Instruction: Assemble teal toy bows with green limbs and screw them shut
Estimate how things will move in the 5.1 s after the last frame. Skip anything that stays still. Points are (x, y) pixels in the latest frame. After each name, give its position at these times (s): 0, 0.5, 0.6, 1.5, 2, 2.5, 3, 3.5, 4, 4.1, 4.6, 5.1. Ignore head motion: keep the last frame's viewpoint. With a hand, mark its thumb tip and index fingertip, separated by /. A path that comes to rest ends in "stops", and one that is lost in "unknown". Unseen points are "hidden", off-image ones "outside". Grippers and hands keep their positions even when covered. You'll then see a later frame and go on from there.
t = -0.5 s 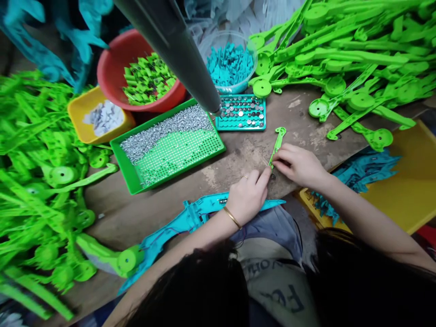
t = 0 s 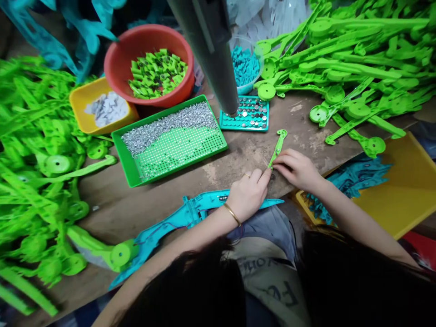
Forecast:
teal bow body: (193, 210) (193, 210) (193, 210) (193, 210) (192, 212) (194, 212) (189, 210) (183, 211) (198, 227) (198, 227) (199, 225) (192, 210)
green limb half with wire channel: (275, 156) (275, 157) (275, 157) (274, 159) (272, 161) (271, 161) (271, 160) (269, 164) (266, 162) (265, 162) (264, 162) (262, 171)
thin red and black wire: hidden hidden hidden hidden (255, 184) (251, 188) (233, 206) (214, 224) (212, 218) (212, 219) (212, 222) (201, 226)
left hand: (265, 183)/(269, 170) (265, 184)/(270, 171) (266, 183)/(270, 171) (258, 188)/(261, 184) (233, 208)/(238, 197) (231, 206)/(233, 202) (223, 198)/(230, 195) (219, 196)/(232, 197) (219, 195)/(231, 199) (220, 195)/(231, 199) (213, 203)/(223, 195) (192, 236)/(192, 223)
right hand: (275, 166)/(271, 165) (280, 159)/(277, 157) (283, 162)/(278, 157) (268, 182)/(266, 179) (261, 181)/(264, 176) (257, 189)/(255, 187) (246, 188)/(247, 187) (236, 196)/(236, 195) (235, 198)/(236, 198) (236, 198)/(236, 197) (236, 198)/(236, 196) (214, 228)/(213, 221)

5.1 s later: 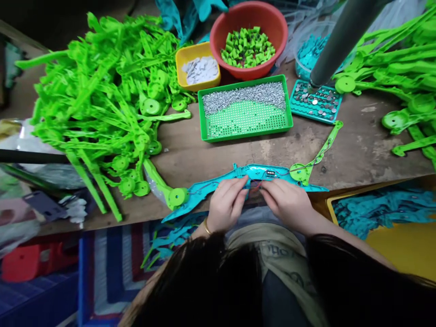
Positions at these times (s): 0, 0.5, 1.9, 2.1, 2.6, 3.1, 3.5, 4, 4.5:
thin red and black wire: (253, 186) (255, 184) (250, 172) (251, 170) (251, 172) (250, 174) (253, 168) (253, 165) (252, 169)
left hand: (246, 192)/(251, 179) (248, 183)/(251, 177) (252, 190)/(250, 180) (248, 193)/(247, 180) (228, 190)/(230, 189) (230, 186)/(232, 188) (233, 182)/(233, 178) (252, 182)/(254, 178) (250, 179)/(250, 172)
right hand: (263, 193)/(260, 187) (267, 195)/(261, 187) (252, 167)/(250, 165) (255, 162)/(254, 161) (257, 162)/(255, 161) (254, 170)/(252, 170) (259, 159)/(256, 160) (257, 159)/(253, 159) (254, 161)/(250, 160)

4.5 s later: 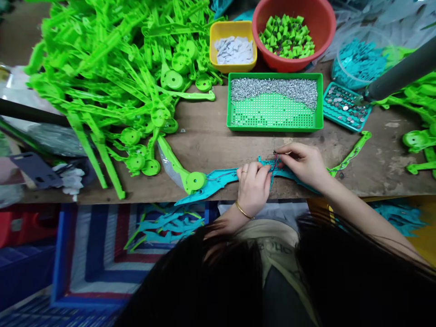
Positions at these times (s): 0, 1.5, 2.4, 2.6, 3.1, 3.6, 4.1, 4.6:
thin red and black wire: (275, 163) (272, 164) (279, 166) (279, 166) (282, 163) stops
left hand: (270, 174)/(270, 166) (274, 175)/(272, 174) (278, 169)/(273, 175) (276, 168)/(275, 169) (276, 171)/(277, 168) (275, 170)/(278, 168) (275, 170)/(277, 168) (275, 170)/(280, 163)
right hand: (279, 155)/(275, 154) (275, 165)/(275, 167) (289, 165)/(289, 164) (287, 171)/(287, 170) (300, 165)/(292, 160) (294, 169)/(294, 168) (290, 163)/(288, 163) (286, 166)/(283, 167)

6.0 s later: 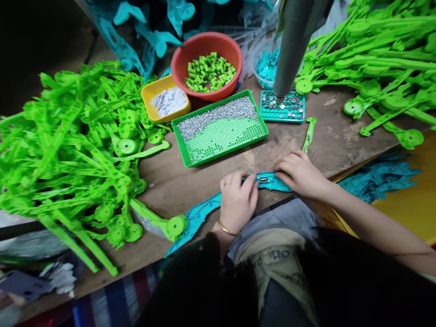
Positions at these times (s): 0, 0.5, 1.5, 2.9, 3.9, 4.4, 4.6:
teal bow body: (235, 185) (236, 192) (236, 191) (241, 191) (240, 192) (238, 194) (236, 192)
left hand: (257, 184)/(256, 175) (279, 179)/(278, 175) (278, 175)/(278, 176) (287, 176)/(287, 174) (282, 180)/(283, 176) (277, 180)/(276, 183) (275, 182)/(277, 182)
right hand: (276, 174)/(274, 174) (288, 174)/(288, 173) (288, 175)/(287, 177) (302, 170)/(298, 170) (299, 166)/(296, 163) (298, 166)/(296, 168) (298, 166)/(297, 169)

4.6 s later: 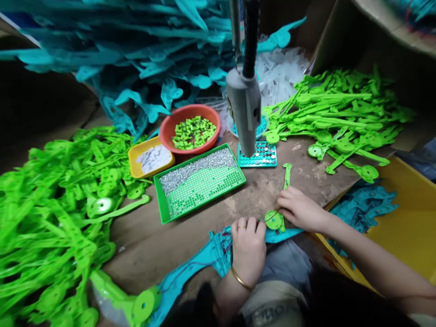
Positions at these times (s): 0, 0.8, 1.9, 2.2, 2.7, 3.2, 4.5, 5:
green limb half with wire channel: (285, 185) (285, 196) (288, 189) (287, 194) (287, 194) (287, 195) (280, 197) (282, 196)
translucent blade insert: hidden hidden (278, 200) (305, 188) (294, 198) (291, 196) (292, 191) (292, 191)
green limb cover half: hidden hidden hidden hidden hidden hidden (371, 153) (391, 148)
left hand: (261, 230)/(263, 229) (276, 241)/(267, 226) (288, 240)/(278, 218) (291, 240)/(278, 216) (290, 239)/(277, 215) (291, 239)/(277, 215) (281, 235)/(284, 214) (281, 233)/(283, 213)

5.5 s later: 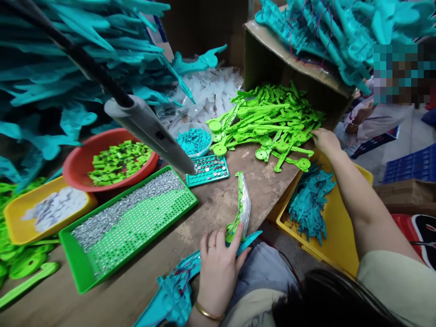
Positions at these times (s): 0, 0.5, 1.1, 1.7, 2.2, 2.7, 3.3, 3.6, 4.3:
teal bow body: (172, 293) (174, 297) (174, 297) (173, 298) (174, 297) (173, 300) (173, 300) (164, 293) (164, 287)
green limb cover half: (311, 134) (290, 182) (242, 202) (243, 196) (236, 204) (236, 206) (242, 204) (243, 201) (250, 201)
left hand: (242, 246)/(241, 224) (252, 246)/(240, 218) (237, 249)/(233, 234) (234, 257)/(225, 244) (238, 259)/(224, 244) (244, 256)/(234, 237) (241, 253)/(240, 236) (252, 234)/(242, 222) (253, 220)/(251, 219)
right hand: (313, 136)/(309, 133) (295, 159)/(286, 152) (248, 248)/(227, 229) (242, 237)/(230, 218) (237, 249)/(225, 230) (241, 248)/(220, 227) (239, 183)/(239, 172) (241, 182)/(245, 170) (245, 193)/(247, 196)

